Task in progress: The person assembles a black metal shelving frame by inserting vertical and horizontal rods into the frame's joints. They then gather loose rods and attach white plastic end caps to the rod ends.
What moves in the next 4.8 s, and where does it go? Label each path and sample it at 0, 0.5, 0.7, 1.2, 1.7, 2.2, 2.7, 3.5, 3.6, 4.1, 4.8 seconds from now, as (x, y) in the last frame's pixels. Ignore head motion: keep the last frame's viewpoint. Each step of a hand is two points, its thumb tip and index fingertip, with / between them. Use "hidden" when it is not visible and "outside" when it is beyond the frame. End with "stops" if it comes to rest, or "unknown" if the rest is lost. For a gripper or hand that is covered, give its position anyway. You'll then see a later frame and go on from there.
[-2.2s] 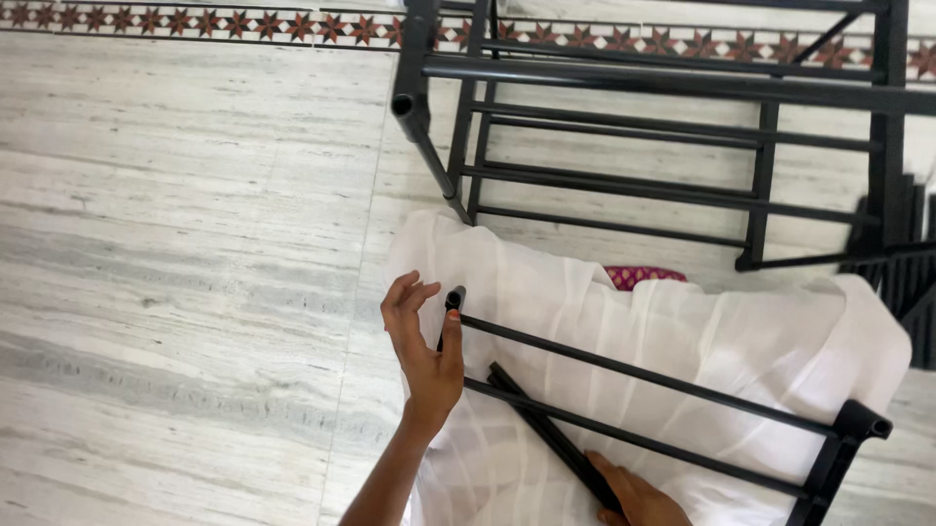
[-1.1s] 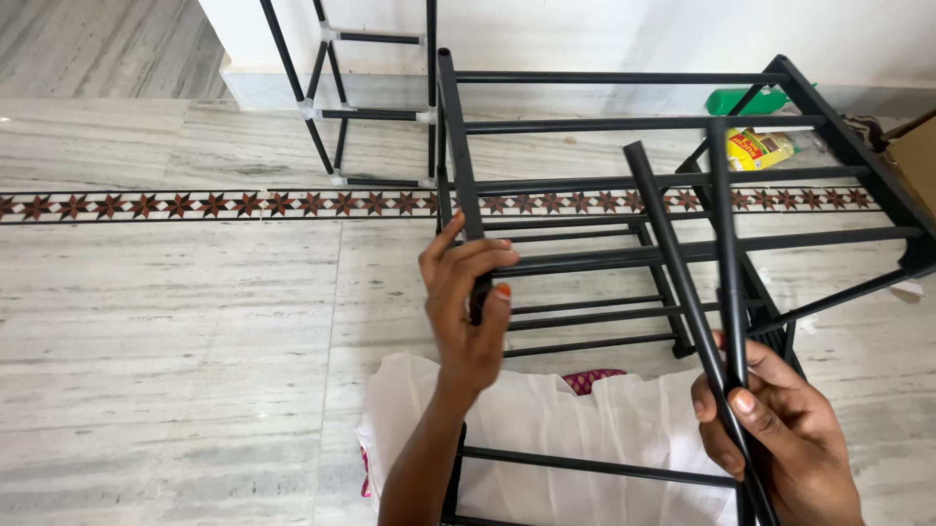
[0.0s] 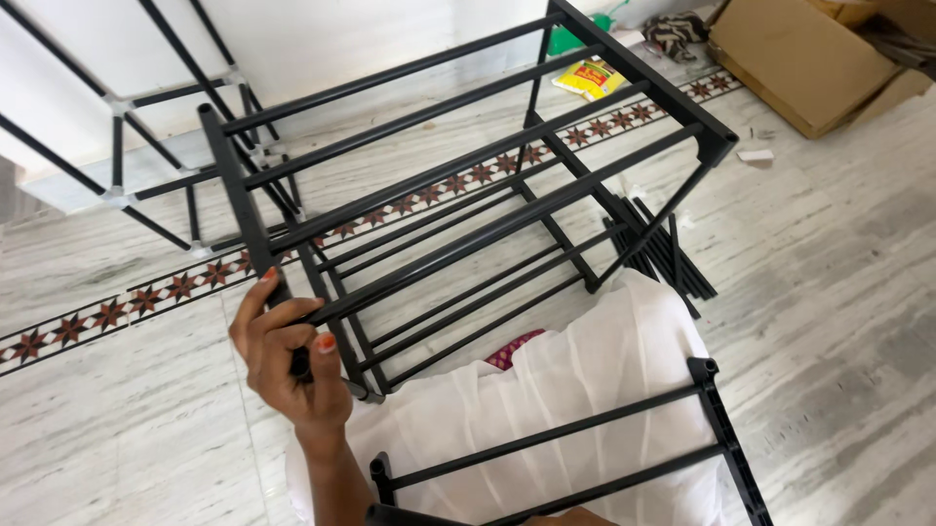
black metal shelving frame: (453, 197) (447, 202) (448, 202) (426, 197) (435, 195) (446, 188) (459, 183) (385, 209) (390, 208) (406, 210) (369, 217)
pair of long black rods: (417, 519) hidden hidden hidden hidden hidden outside stops
short black rod: hidden hidden hidden hidden (706, 252) (693, 228) (566, 177) (152, 270) (109, 286) (140, 270) (189, 256)
left hand: (323, 329)/(326, 338) (259, 333)/(270, 345) (270, 325)/(280, 340) (272, 321)/(268, 337) (276, 314)/(269, 325) (269, 307)/(272, 318) (287, 318)/(285, 333) (273, 326)/(173, 313) (274, 327)/(204, 305) (227, 369)/(272, 322) (173, 382)/(235, 313)

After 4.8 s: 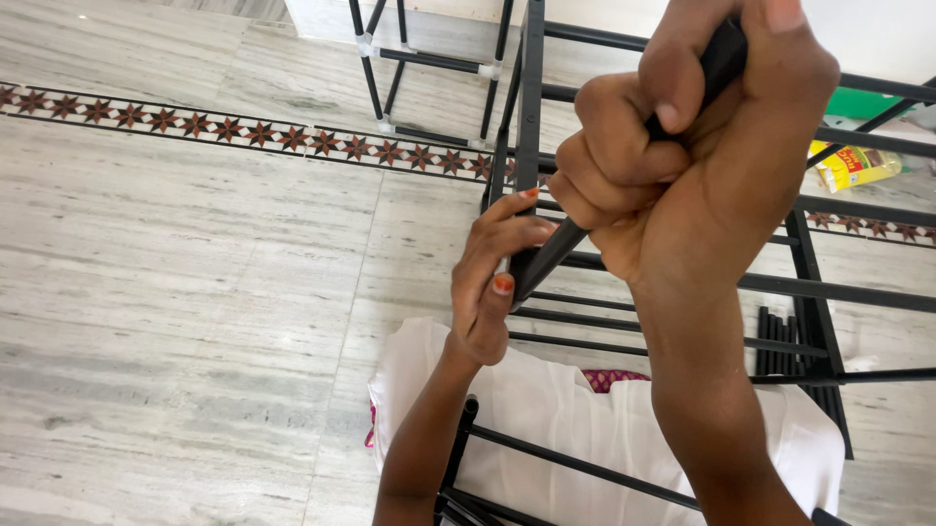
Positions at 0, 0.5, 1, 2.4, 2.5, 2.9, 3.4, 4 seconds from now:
black metal shelving frame: (717, 226) (777, 222) (884, 277) (696, 205) (699, 205) (697, 205) (662, 224) (645, 230)
short black rod: (614, 183) outside outside (639, 301) (668, 317) (604, 400) (551, 335) (523, 336)
left hand: (501, 276)/(546, 240) (558, 191)/(562, 152) (621, 308)/(618, 212) (534, 297)/(526, 287) (535, 309)/(530, 293) (496, 240)/(499, 237) (534, 293)/(526, 286) (526, 279)/(517, 270)
right hand: (812, 5)/(695, 145) outside outside (648, 311)/(630, 290) (649, 310)/(642, 278) (599, 371)/(593, 376) (533, 369)/(545, 355) (514, 351)/(519, 344)

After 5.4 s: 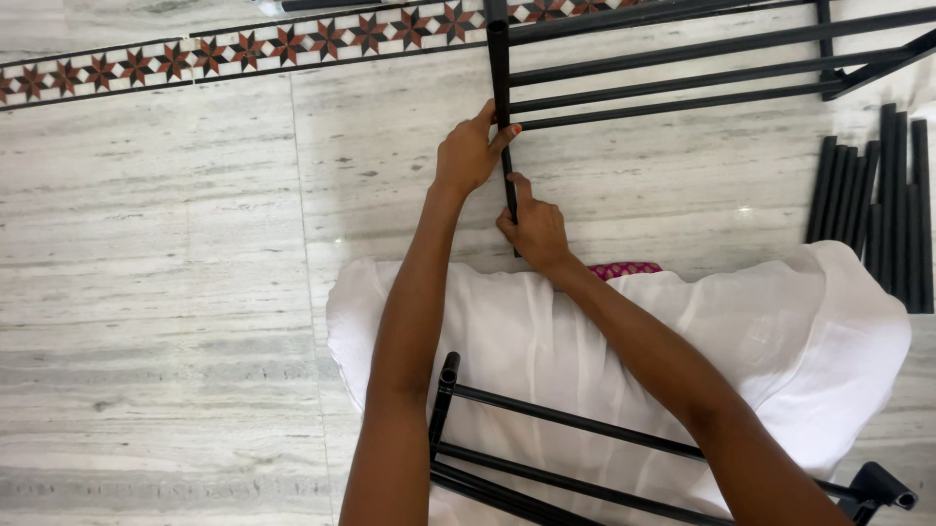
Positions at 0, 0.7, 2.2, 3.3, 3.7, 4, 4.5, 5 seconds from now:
black metal shelving frame: (687, 44) (677, 54) (647, 54) (656, 58) (659, 68) (624, 55) (639, 38) (639, 42)
short black rod: (512, 202) (536, 181) (526, 207) (520, 192) (538, 186) (687, 181) (746, 180) (746, 180)
left hand: (516, 130)/(503, 116) (531, 136)/(531, 124) (531, 136)/(530, 130) (522, 119)/(530, 130) (521, 135)/(519, 137) (514, 134)/(516, 136) (515, 132)/(529, 135) (520, 136)/(533, 135)
right hand: (509, 216)/(516, 179) (533, 195)/(532, 175) (520, 198)/(527, 184) (517, 186)/(518, 173) (532, 188)/(531, 172) (696, 185)/(691, 173) (861, 154)/(864, 159) (884, 192)/(895, 191)

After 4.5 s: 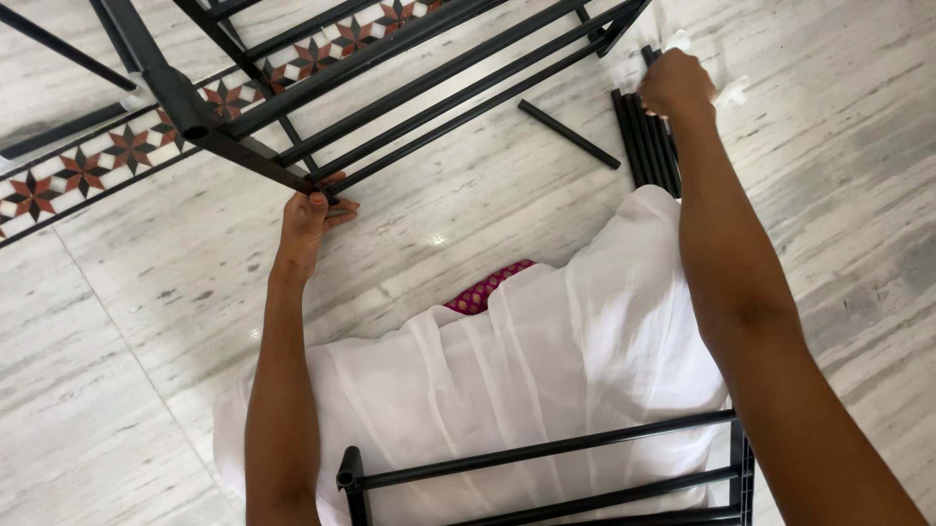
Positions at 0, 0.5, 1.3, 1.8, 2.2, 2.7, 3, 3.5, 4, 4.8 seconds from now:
black metal shelving frame: (395, 66) (400, 68) (453, 79) (446, 78) (447, 79) (452, 79) (458, 75) (449, 77) (438, 73) (455, 52)
short black rod: hidden (670, 139) (383, 261) (374, 257) (372, 257) (363, 258) (364, 257) (356, 260) (365, 255) (365, 255)
right hand: (646, 93)/(649, 97) (674, 117)/(682, 114) (365, 248)/(361, 244) (359, 241)/(357, 235) (356, 235)/(353, 225) (348, 220)/(332, 228) (353, 237)/(351, 244) (358, 243)/(343, 264) (562, 152)/(566, 149) (656, 133)/(667, 114)

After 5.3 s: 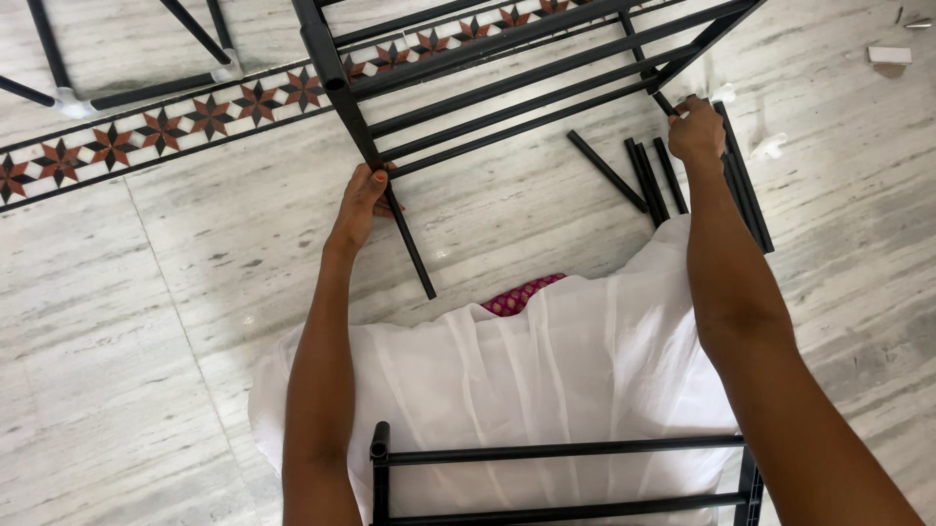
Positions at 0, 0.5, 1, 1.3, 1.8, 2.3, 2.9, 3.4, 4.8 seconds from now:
black metal shelving frame: (512, 58) (513, 59) (514, 64) (514, 60) (507, 62) (480, 58) (437, 0) outside outside
short black rod: (680, 129) (675, 133) (669, 131) (675, 120) (667, 123) (717, 89) stops
short black rod: hidden hidden hidden hidden hidden hidden (670, 162) (670, 162) (680, 134)
left hand: (377, 168)/(393, 168) (385, 167)/(397, 169) (403, 194)/(395, 178) (405, 193)/(396, 188) (418, 184)/(398, 185) (401, 164)/(384, 168) (397, 141)/(391, 155) stops
right hand: (673, 122)/(680, 111) (667, 120)/(674, 116) (661, 119)/(669, 112) (671, 100)/(666, 104) (656, 129)/(677, 121) (709, 115)/(690, 103) (695, 258)/(717, 213) (745, 194)/(752, 178) (696, 179)/(700, 173)

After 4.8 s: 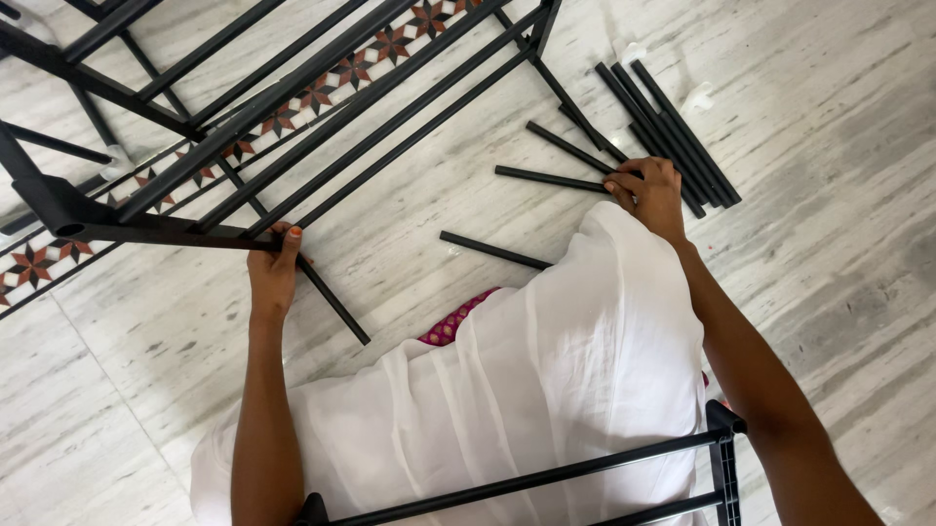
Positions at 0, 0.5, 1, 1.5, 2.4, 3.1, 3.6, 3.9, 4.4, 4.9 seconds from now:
black metal shelving frame: (285, 95) (298, 88) (335, 43) (282, 28) (250, 2) (254, 10) (269, 2) (312, 16) (355, 63) (313, 71)
short black rod: (496, 251) (496, 251) (496, 251) (496, 251) (496, 251) (496, 251) (496, 251) (496, 251) (496, 251) (525, 205)
short black rod: (578, 152) (591, 144) (435, 253) (249, 298) (207, 325) (96, 375) (138, 340) (184, 305) (174, 327) (174, 327)
left hand: (296, 226)/(296, 235) (303, 230)/(296, 232) (233, 216)/(205, 178) (248, 186)/(208, 159) (254, 176)/(203, 139) (255, 176)/(214, 147) (264, 176)/(230, 148) (245, 172)/(198, 136) (271, 197)/(254, 196) (252, 217)/(255, 219)
right hand: (606, 190)/(608, 183) (627, 161)/(631, 144) (392, 179)/(382, 178) (205, 213)/(198, 215) (183, 204)/(174, 207) (228, 305)/(163, 238) (235, 274)/(219, 202) (271, 227)/(248, 197) (516, 225)/(553, 213) (526, 213)/(521, 212)

